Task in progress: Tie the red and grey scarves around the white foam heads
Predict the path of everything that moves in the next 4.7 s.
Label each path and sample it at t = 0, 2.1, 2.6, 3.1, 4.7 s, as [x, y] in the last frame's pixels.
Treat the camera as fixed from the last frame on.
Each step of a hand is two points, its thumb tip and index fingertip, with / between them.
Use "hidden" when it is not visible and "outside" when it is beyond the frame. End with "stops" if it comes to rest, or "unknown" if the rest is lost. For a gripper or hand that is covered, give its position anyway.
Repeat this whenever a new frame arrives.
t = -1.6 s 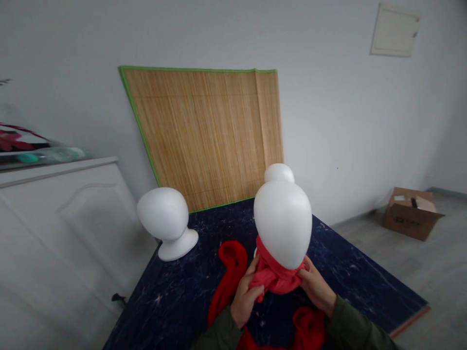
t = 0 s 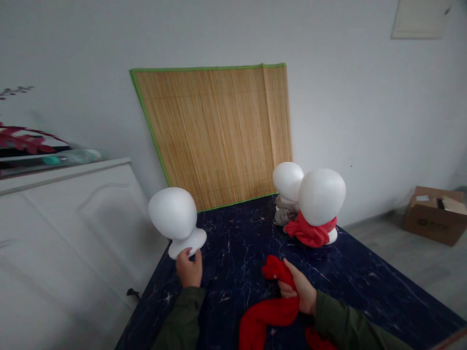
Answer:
white foam head: [175, 219] [260, 257] stops
deep red scarf: [276, 307] outside [277, 343] [222, 302] [276, 326]
right hand: [281, 259]/[276, 279] outside [315, 296]/[314, 322] outside [277, 317]/[270, 306]

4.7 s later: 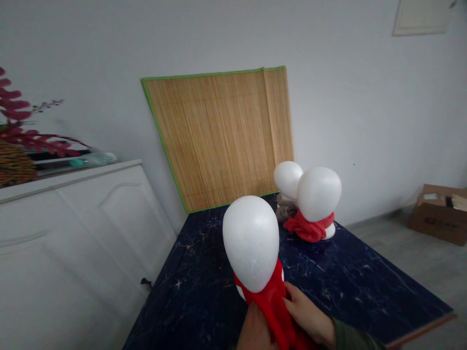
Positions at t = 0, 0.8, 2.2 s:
white foam head: [252, 245] [252, 245] [370, 229]
deep red scarf: [271, 305] [274, 309] [361, 292]
left hand: [287, 327]/[281, 294] [268, 304]/[259, 284] [353, 281]/[346, 251]
right hand: [273, 299]/[267, 291] [286, 309]/[273, 305] [383, 262]/[372, 255]

